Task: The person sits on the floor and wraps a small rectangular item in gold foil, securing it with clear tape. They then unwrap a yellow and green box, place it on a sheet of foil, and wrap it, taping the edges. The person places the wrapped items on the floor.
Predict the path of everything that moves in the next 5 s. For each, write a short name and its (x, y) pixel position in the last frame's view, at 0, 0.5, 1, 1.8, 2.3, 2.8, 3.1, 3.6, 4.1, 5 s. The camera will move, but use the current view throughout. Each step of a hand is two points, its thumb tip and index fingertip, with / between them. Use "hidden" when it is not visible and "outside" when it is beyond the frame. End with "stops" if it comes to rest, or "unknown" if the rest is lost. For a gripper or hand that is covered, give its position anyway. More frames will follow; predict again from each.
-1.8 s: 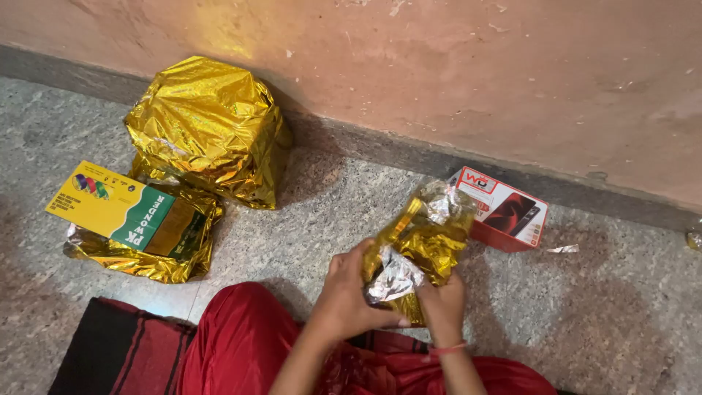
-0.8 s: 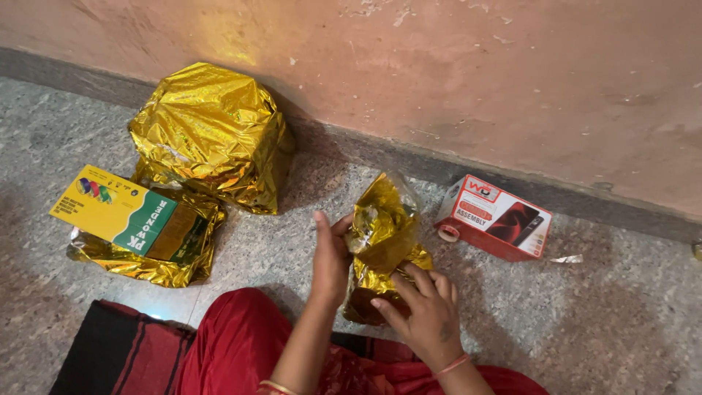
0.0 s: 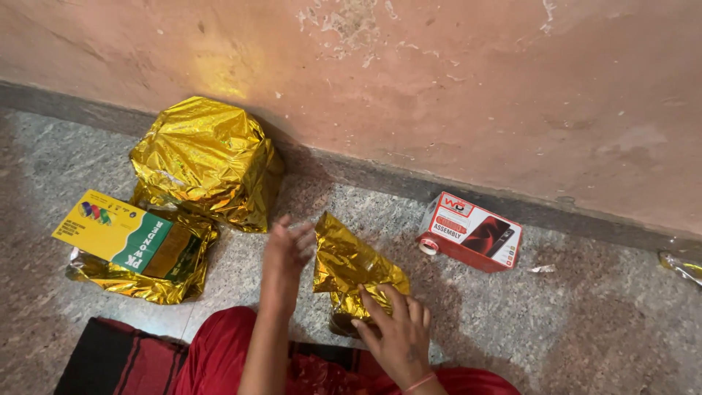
small gold foil-wrapped package: (360, 285) (367, 276) (375, 295) (374, 300) (379, 305) (372, 292) (358, 279) (343, 297) (342, 300) (344, 303)
left hand: (279, 229)/(289, 222) (363, 267)/(367, 263) (356, 311)/(377, 294) (362, 311)/(367, 302) (342, 307)/(379, 283) (361, 301)/(380, 292) (358, 260)/(369, 248) (331, 276)/(342, 260) (337, 290)/(343, 277) (342, 309)/(340, 292)
right hand: (357, 322)/(365, 289) (360, 313)/(368, 282) (374, 314)/(393, 275) (403, 318)/(387, 306) (393, 324)/(391, 311) (402, 302)/(382, 272) (390, 267)/(369, 243) (365, 264)/(356, 254) (351, 280)/(362, 281) (360, 289)/(359, 285)

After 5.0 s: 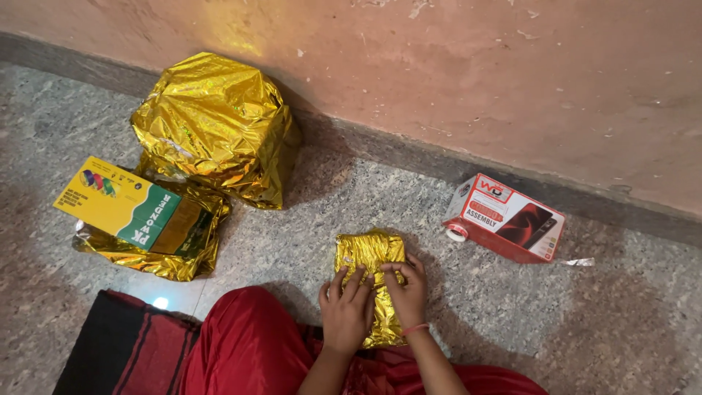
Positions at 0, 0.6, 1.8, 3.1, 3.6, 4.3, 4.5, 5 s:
small roll of clear tape: (455, 232) (451, 225) (461, 258) (385, 298) stops
red and white phone-parts box: (509, 219) (509, 219) (504, 218) (467, 223) stops
right hand: (387, 271)/(385, 267) (456, 224)/(464, 228) (473, 237)/(473, 232) (379, 276)/(375, 276) (374, 268)/(372, 267) (377, 274)/(384, 274) (375, 273)/(380, 273) (383, 273)/(385, 269)

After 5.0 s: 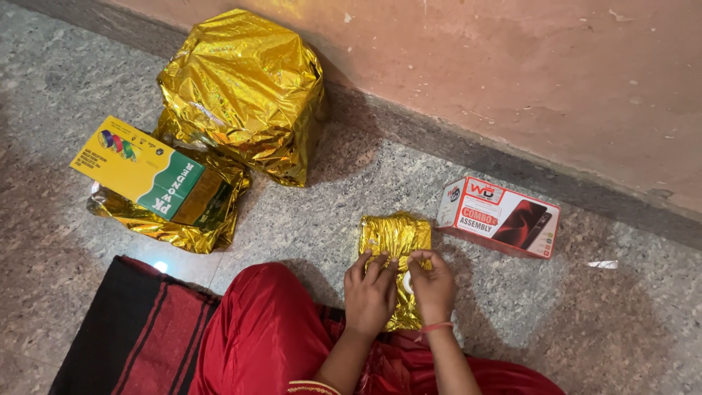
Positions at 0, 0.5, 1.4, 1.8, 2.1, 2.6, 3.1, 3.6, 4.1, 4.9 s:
small gold foil-wrapped package: (395, 270) (394, 269) (397, 273) (400, 269) (405, 266) (412, 256) stops
small roll of clear tape: (409, 282) hidden hidden (403, 311) (405, 305) (409, 296) (415, 297) (412, 295) (412, 296) (414, 303)
small razor blade: (441, 259) (441, 259) (441, 259) (441, 259) (441, 259) (441, 259) (441, 259) hidden hidden (458, 283)
left hand: (393, 278)/(394, 261) (392, 279)/(393, 258) (395, 283)/(392, 248) (394, 281)/(392, 246) (395, 280)/(395, 245) (409, 294)/(402, 264) (421, 301)/(400, 268) (422, 300)/(407, 278) (427, 301)/(408, 294) (414, 306)/(424, 282)
right hand: (410, 260)/(412, 257) (401, 263)/(400, 258) (408, 275)/(405, 266) (403, 290)/(400, 271) (404, 297)/(399, 283) (410, 271)/(406, 285) (442, 288)/(425, 273) (449, 269)/(451, 254) (446, 268)/(448, 258) (466, 273)/(459, 260)

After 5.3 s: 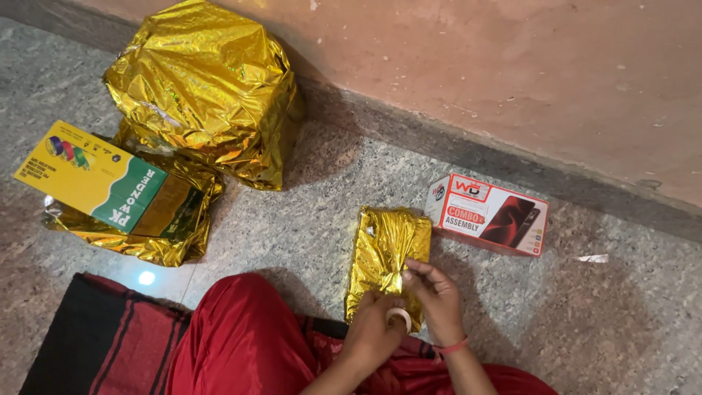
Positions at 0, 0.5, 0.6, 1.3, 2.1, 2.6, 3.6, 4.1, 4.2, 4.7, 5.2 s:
small roll of clear tape: (398, 319) (396, 323) (394, 325) (386, 331) (386, 332) (379, 329) hidden hidden hidden hidden hidden
small razor blade: (407, 274) (400, 270) (401, 269) (408, 296) (402, 302) (405, 295) (410, 278) (416, 262) (411, 261) (402, 255) (411, 254)
left hand: (399, 322)/(406, 302) (393, 303)/(393, 297) (392, 304)/(384, 293) (395, 307)/(385, 299) (399, 306)/(379, 308) (391, 306)/(380, 304) (401, 293)/(394, 289) (384, 276)/(379, 268) (378, 274)/(373, 268) (372, 272)/(361, 275) (370, 270)/(357, 268)
right hand: (409, 276)/(409, 261) (415, 273)/(411, 263) (414, 273)/(411, 264) (409, 297)/(407, 286) (405, 304)/(404, 296) (431, 300)/(425, 284) (409, 289)/(410, 282) (412, 273)/(415, 268) (408, 271)/(411, 266) (396, 266)/(400, 263) (412, 273)/(408, 256)

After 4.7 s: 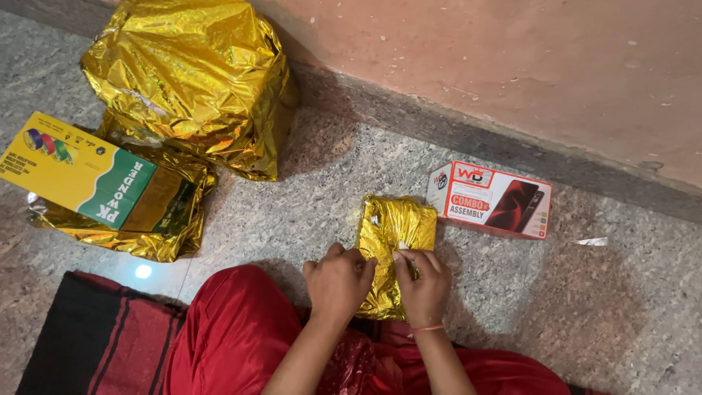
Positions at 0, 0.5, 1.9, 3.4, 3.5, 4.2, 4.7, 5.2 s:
left hand: (371, 263)/(360, 267) (369, 261)/(357, 259) (328, 261)/(324, 262) (365, 249)/(356, 246) (364, 249)/(353, 246) (356, 239)/(354, 235) (363, 245)/(359, 242) (356, 243)/(344, 239)
right hand: (395, 256)/(399, 254) (411, 263)/(407, 246) (362, 278)/(359, 264) (376, 243)/(381, 242) (380, 240)/(383, 239) (399, 222)/(395, 220) (383, 229)/(384, 226) (376, 228)/(382, 229)

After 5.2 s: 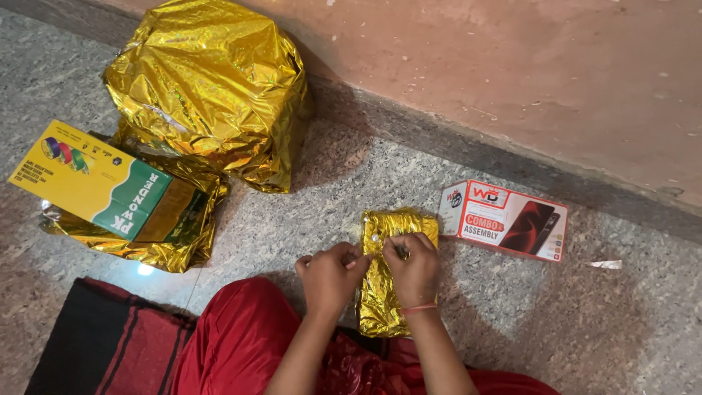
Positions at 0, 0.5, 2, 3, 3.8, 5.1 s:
small roll of clear tape: hidden hidden (368, 273) (395, 273) hidden (368, 269)
left hand: (368, 258)/(356, 253) (360, 261)/(354, 254) (384, 272)/(389, 263) (412, 279)/(403, 256) (400, 267)/(398, 264) (378, 249)/(379, 260)
right hand: (388, 242)/(394, 244) (388, 256)/(387, 248) (411, 271)/(404, 258) (432, 257)/(432, 254) (432, 243)/(437, 237) (414, 266)/(414, 248)

